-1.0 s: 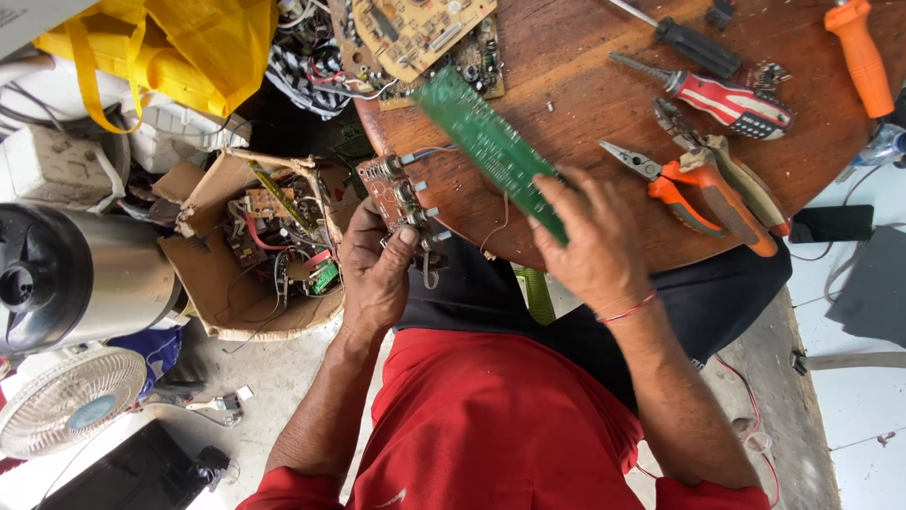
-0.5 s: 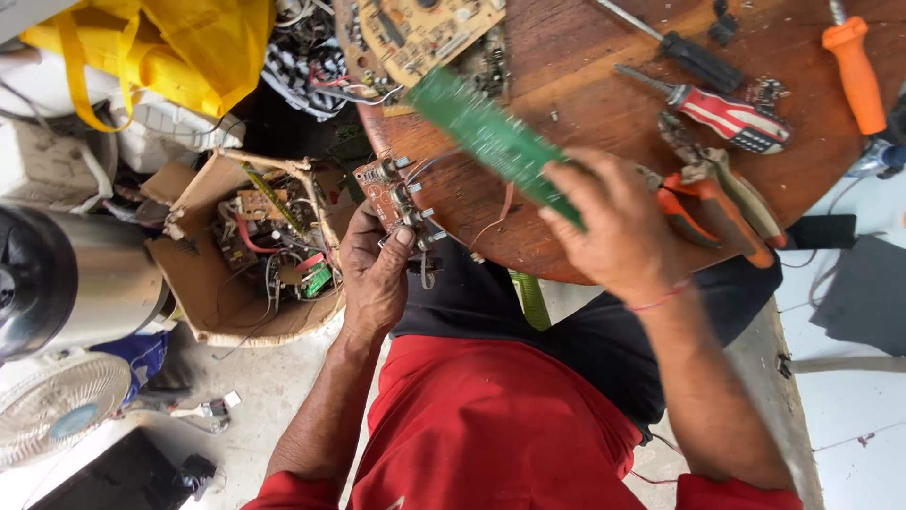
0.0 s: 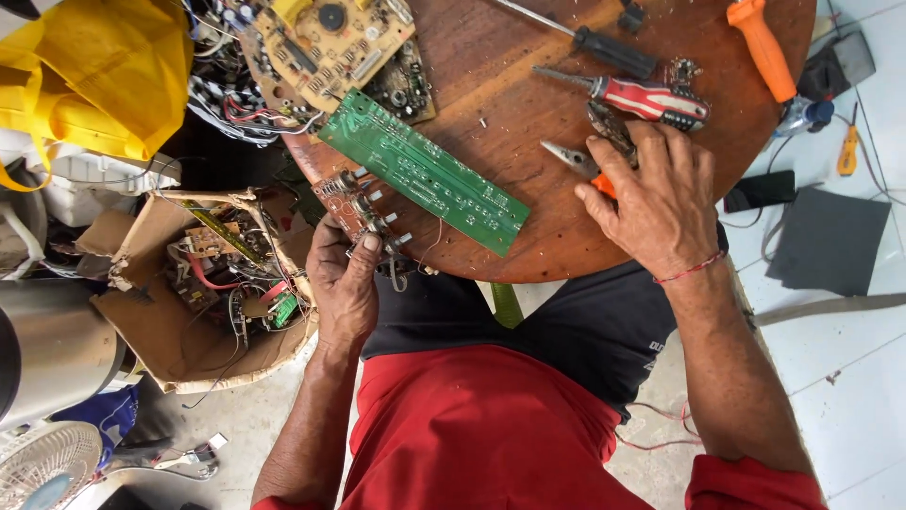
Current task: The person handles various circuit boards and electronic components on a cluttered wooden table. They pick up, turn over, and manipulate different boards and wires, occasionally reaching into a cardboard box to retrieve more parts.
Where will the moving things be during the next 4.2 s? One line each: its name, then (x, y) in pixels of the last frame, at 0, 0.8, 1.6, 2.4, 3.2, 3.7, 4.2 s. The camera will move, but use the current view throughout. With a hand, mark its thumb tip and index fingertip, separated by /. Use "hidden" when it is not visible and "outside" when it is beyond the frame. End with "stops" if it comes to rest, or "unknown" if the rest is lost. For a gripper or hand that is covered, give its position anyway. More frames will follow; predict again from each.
small brown circuit board with potentiometers: (357, 215) (369, 224) (447, 229) (845, 302) (628, 285) (588, 296) (478, 325)
screwdriver with stars-and-stripes handle: (633, 96) (622, 102) (597, 101) stops
left hand: (372, 237)/(356, 210) (391, 249)/(369, 219) (464, 268)/(450, 229) (783, 408)/(772, 335) (611, 324)/(597, 291) (531, 339)/(521, 303) (454, 397)/(468, 297)
right hand: (584, 188)/(595, 141) (639, 134)/(647, 97) (621, 123)/(634, 90) (848, 352)/(823, 328) (636, 285)/(631, 285) (665, 325)/(666, 310) (576, 358)/(557, 343)

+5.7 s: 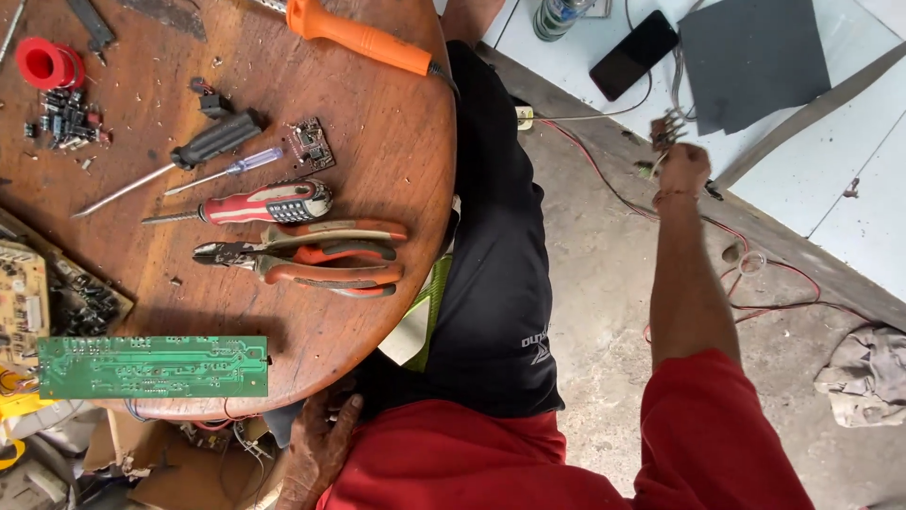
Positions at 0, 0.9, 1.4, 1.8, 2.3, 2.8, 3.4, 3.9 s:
long green circuit board: (153, 367) (153, 367) (153, 367) (153, 367) (153, 367) (145, 372) (162, 402) (132, 424)
small brown circuit board with potentiometers: (665, 136) (554, 225) hidden hidden hidden hidden hidden hidden
tan circuit board with yellow capacitors: (17, 305) (17, 305) (17, 305) (17, 305) outside outside outside outside
left hand: (356, 400)/(350, 385) (360, 392)/(349, 384) outside/(250, 467) outside outside outside outside outside
right hand: (677, 151)/(676, 146) (560, 223)/(556, 226) (613, 229)/(618, 244) unknown

